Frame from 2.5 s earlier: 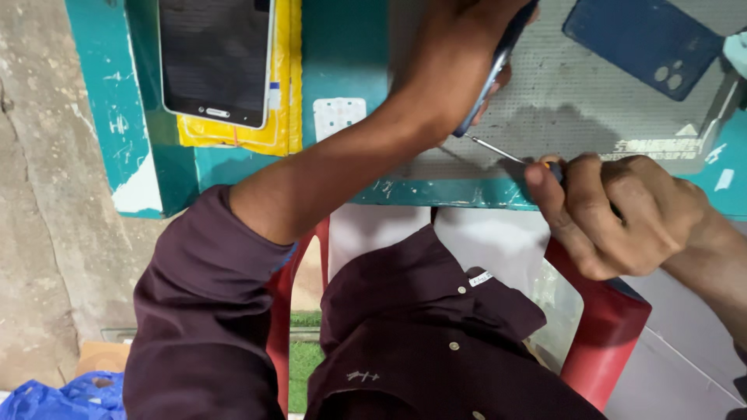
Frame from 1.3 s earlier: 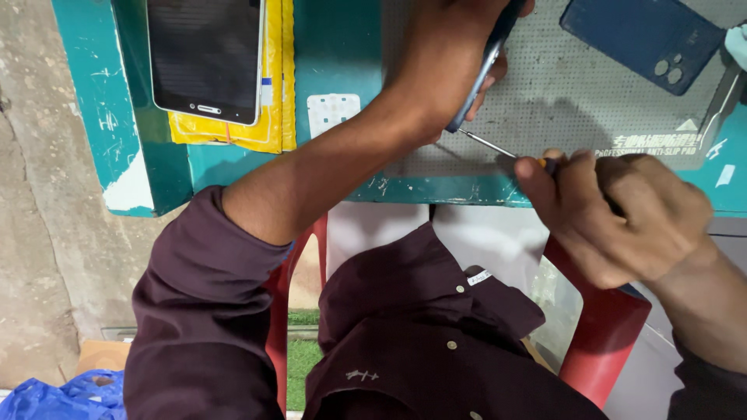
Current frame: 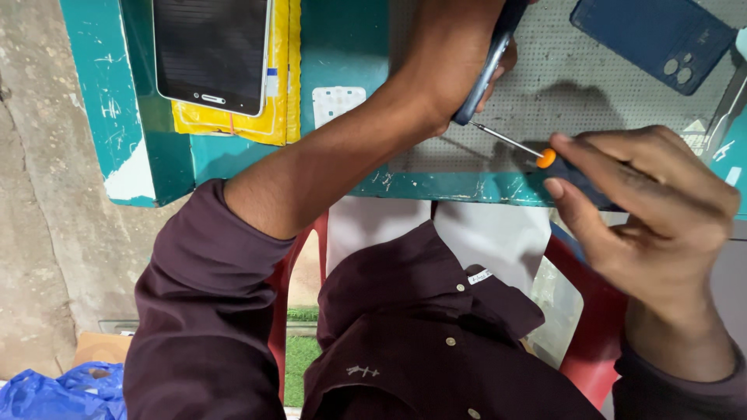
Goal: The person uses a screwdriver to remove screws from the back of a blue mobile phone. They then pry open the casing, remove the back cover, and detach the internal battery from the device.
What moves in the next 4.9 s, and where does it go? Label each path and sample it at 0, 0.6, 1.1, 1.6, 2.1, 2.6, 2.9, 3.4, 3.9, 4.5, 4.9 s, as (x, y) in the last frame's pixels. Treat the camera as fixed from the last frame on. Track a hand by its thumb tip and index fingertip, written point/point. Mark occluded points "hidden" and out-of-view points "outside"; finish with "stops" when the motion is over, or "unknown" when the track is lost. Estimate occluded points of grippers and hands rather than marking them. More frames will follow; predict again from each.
blue keypad mobile phone: (495, 54) (493, 56) (494, 56) (496, 58) (496, 61) (496, 61) (495, 62) (496, 61) (492, 53) (526, 64) (537, 63)
black and orange screwdriver: (554, 162) (558, 155) (561, 151) (560, 154) (560, 157) (561, 155) (560, 156) (588, 143) (575, 73) (558, 80) (558, 80)
left hand: outside/(495, 62) outside/(496, 63) outside/(494, 64) outside/(496, 58) outside/(504, 49) outside/(506, 49) (509, 9)/(509, 41) outside/(508, 41) outside/(498, 12) outside/(543, 23) outside/(558, 37)
right hand: (553, 175)/(566, 141) (558, 171)/(601, 119) (570, 173)/(628, 117) (566, 173)/(623, 119) (573, 169)/(628, 110) (569, 179)/(633, 111) (557, 183)/(623, 135) (583, 167)/(639, 128) (576, 139)/(614, 103) (537, 98)/(548, 76) (540, 87)/(546, 69)

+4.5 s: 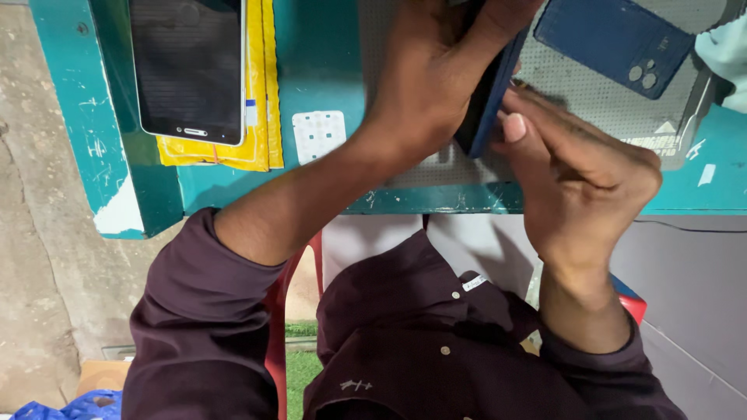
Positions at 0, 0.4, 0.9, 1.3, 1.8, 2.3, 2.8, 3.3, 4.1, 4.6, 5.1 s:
blue keypad mobile phone: (495, 77) (505, 76) (499, 78) (497, 81) (481, 65) (466, 51) (448, 42) (475, 34) (527, 22) (534, 15) outside
left hand: (519, 6)/(509, 36) (554, 10)/(525, 50) (547, 1)/(516, 56) outside/(519, 62) (489, 0)/(484, 43) outside/(448, 31) outside/(456, 6) outside (542, 17)/outside (538, 19)/outside (564, 97)/outside
right hand: (508, 108)/(517, 87) (511, 98)/(515, 80) (502, 95)/(504, 92) (511, 91)/(514, 87) (469, 126)/(484, 91) (465, 130)/(480, 97) (476, 132)/(484, 111) (493, 120)/(505, 76) (500, 137)/(534, 56) (518, 133)/(539, 54) (507, 138)/(554, 21)

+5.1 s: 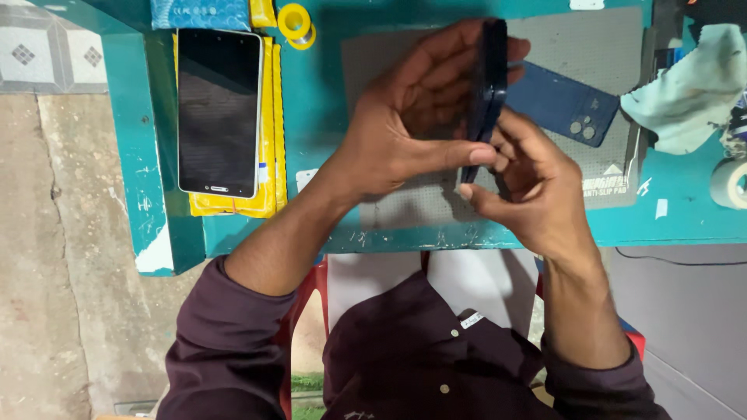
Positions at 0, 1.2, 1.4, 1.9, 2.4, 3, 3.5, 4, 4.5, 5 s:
blue keypad mobile phone: (486, 96) (494, 123) (497, 127) (496, 130) (485, 163) (480, 201) (495, 179) (517, 152) stops
left hand: (486, 163)/(474, 39) (481, 184)/(496, 72) (482, 187)/(504, 74) (482, 188)/(500, 74) (456, 207)/(502, 100) (433, 224)/(499, 147) (457, 211)/(509, 134) (488, 214)/(515, 164) (497, 215)/(519, 191) (491, 223)/(515, 184)
right hand: (463, 191)/(483, 106) (511, 168)/(551, 82) (508, 161)/(541, 99) (499, 160)/(541, 103) (467, 181)/(540, 114) (442, 204)/(525, 161) (460, 193)/(552, 135) (502, 195)/(560, 128) (510, 204)/(560, 140) (502, 207)/(562, 134)

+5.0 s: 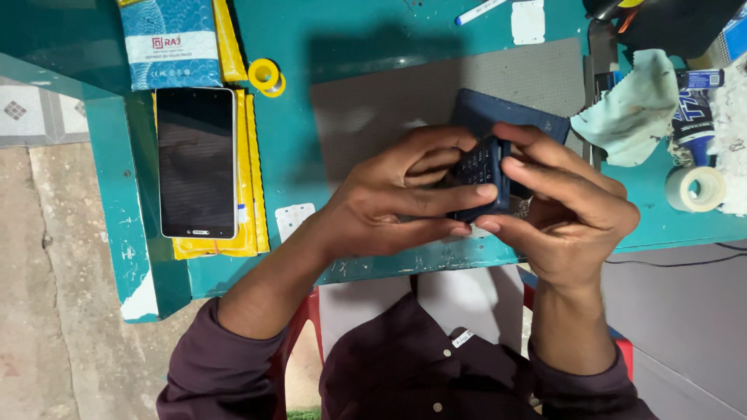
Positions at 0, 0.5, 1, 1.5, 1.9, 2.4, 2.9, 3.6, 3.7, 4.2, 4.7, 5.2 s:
blue keypad mobile phone: (479, 178) (454, 200) (430, 218) (438, 202) (435, 198) (433, 184) (437, 175) (447, 167) (443, 165) (456, 178) (489, 204) (440, 133)
black and orange screwdriver: (500, 181) (500, 181) (494, 141) (539, 242) (529, 240) (543, 226) (553, 211) (554, 204) (549, 205) (596, 188) (558, 243) (523, 205)
left hand: (463, 243)/(478, 206) (424, 225)/(443, 168) (391, 230)/(443, 175) (401, 220)/(420, 167) (403, 221)/(427, 165) (418, 226)/(436, 177) (425, 217)/(440, 170) (436, 218)/(451, 167) (434, 216)/(445, 163) (444, 229)/(459, 197) (465, 257)/(489, 218) (436, 159)/(417, 86)
right hand: (470, 228)/(513, 159) (453, 227)/(507, 149) (504, 171)/(532, 156) (551, 278)/(583, 263) (539, 282)/(563, 268) (567, 266)/(588, 220) (561, 235)/(621, 197) (544, 217)/(574, 181) (536, 224)/(565, 180) (560, 203)/(599, 172) (491, 237)/(521, 165) (474, 219)/(495, 152)

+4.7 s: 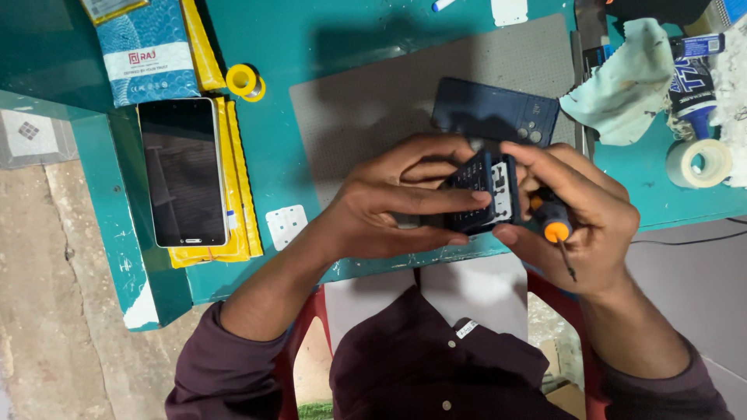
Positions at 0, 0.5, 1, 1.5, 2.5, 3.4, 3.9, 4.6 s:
blue keypad mobile phone: (481, 192) (426, 122) (423, 128) (424, 122) (419, 119) (414, 127) (420, 134) (407, 133)
black and orange screwdriver: (556, 229) (520, 191) (494, 211) (516, 201) (509, 211) (487, 206) (472, 210) (498, 219)
left hand: (459, 248)/(477, 207) (425, 149)/(399, 75) (418, 145)/(382, 58) (416, 143)/(379, 60) (414, 119)/(381, 76) (417, 125)/(374, 80) (420, 137)/(383, 78) (386, 146)/(398, 74)
right hand: (487, 225)/(512, 149) (471, 208)/(487, 137) (448, 216)/(457, 161) (462, 202)/(467, 153) (464, 187)/(467, 168) (457, 192)/(460, 178) (449, 198)/(452, 183) (450, 208)/(464, 167)

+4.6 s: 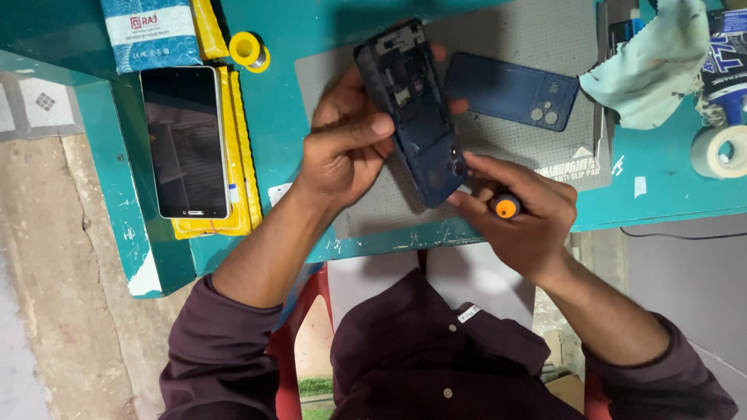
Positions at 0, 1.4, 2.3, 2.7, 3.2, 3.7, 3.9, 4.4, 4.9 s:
blue keypad mobile phone: (413, 113) (434, 171) (440, 129) (384, 155) (390, 174) (392, 175) (391, 175) (404, 189) (408, 204)
black and orange screwdriver: (505, 208) (550, 163) (539, 161) (508, 170) (510, 188) (509, 190) (511, 188) (510, 204) (503, 221)
left hand: (389, 126)/(405, 49) (427, 139)/(475, 130) (391, 167)/(416, 49) (390, 113)/(445, 87) (416, 138)/(465, 113) (419, 140)/(459, 117) (416, 144)/(459, 118) (427, 154)/(460, 137) (426, 193)/(452, 156)
right hand: (456, 194)/(472, 152) (499, 164)/(509, 114) (492, 165)/(487, 175) (486, 189)/(493, 133) (499, 196)/(511, 153) (498, 197)/(510, 155) (502, 194)/(513, 155) (498, 215)/(503, 171) (517, 227)/(489, 207)

